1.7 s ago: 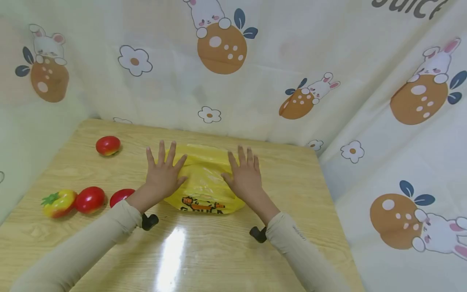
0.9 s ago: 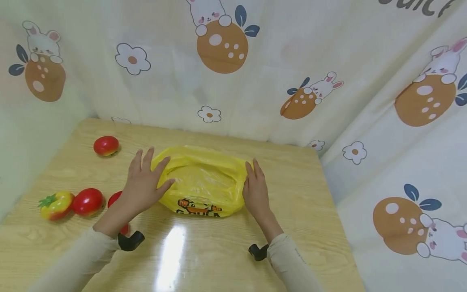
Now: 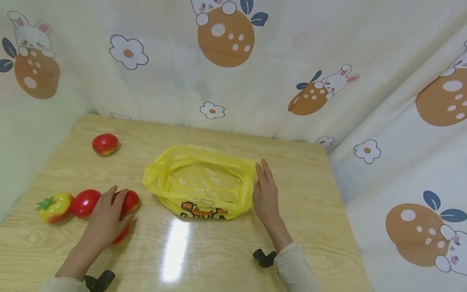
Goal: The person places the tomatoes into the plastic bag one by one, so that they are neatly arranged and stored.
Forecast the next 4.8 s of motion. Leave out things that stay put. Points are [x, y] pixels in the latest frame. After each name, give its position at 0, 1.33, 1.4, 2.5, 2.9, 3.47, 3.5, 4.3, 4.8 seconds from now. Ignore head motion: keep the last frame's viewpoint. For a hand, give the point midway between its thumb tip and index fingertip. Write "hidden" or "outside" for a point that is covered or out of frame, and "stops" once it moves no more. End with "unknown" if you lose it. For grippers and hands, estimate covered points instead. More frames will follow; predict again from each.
red tomato: [127, 203] [193, 164] [197, 169] [199, 183] stops
red tomato: [118, 231] [118, 231] [118, 231] [118, 231] [118, 231] [114, 235] [113, 234] [126, 167] [183, 151]
left hand: [142, 202] [205, 167] [209, 171] [189, 183] [130, 220] [123, 233] [123, 232] [137, 165] [195, 155]
right hand: [265, 170] [266, 172] [266, 172] [266, 174] [264, 177] [265, 178] stops

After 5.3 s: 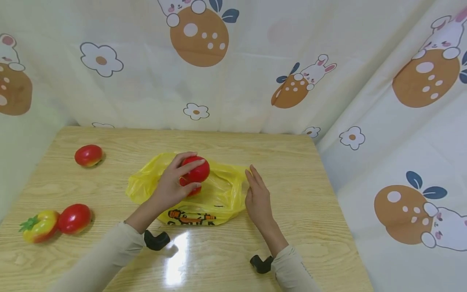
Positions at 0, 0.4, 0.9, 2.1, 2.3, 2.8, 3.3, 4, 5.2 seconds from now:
red tomato: [195, 170] [214, 180] [221, 193] [212, 192] stops
red tomato with yellow top: [74, 219] [74, 219] [74, 219] [74, 219] [80, 211] [94, 191] [137, 159] [155, 151] [168, 184]
left hand: [212, 173] [229, 183] [237, 195] [102, 206] [96, 211] [117, 191] [154, 163] [170, 157] [186, 186]

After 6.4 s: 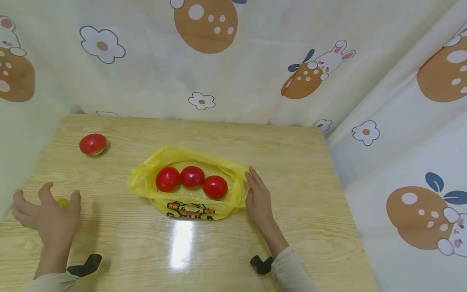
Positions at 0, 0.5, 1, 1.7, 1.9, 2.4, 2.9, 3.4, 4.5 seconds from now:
yellow-red tomato with green stem: [57, 210] [62, 208] [73, 171] [117, 144] [134, 143] [169, 152] [188, 169] [191, 175] [190, 192]
left hand: [78, 186] [78, 195] [92, 164] [137, 142] [151, 140] [185, 151] [203, 170] [208, 177] [208, 179]

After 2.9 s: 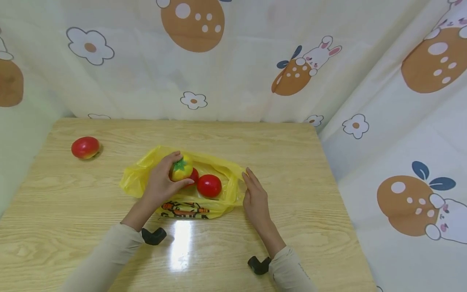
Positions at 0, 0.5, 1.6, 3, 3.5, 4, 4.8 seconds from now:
yellow-red tomato with green stem: [181, 168] [185, 174] [184, 191] [188, 197] stops
red tomato: [85, 148] [85, 148] [85, 148] [90, 146] [87, 137] [123, 113] [169, 129]
left hand: [197, 168] [202, 175] [202, 177] [103, 143] [101, 133] [141, 118] [185, 139]

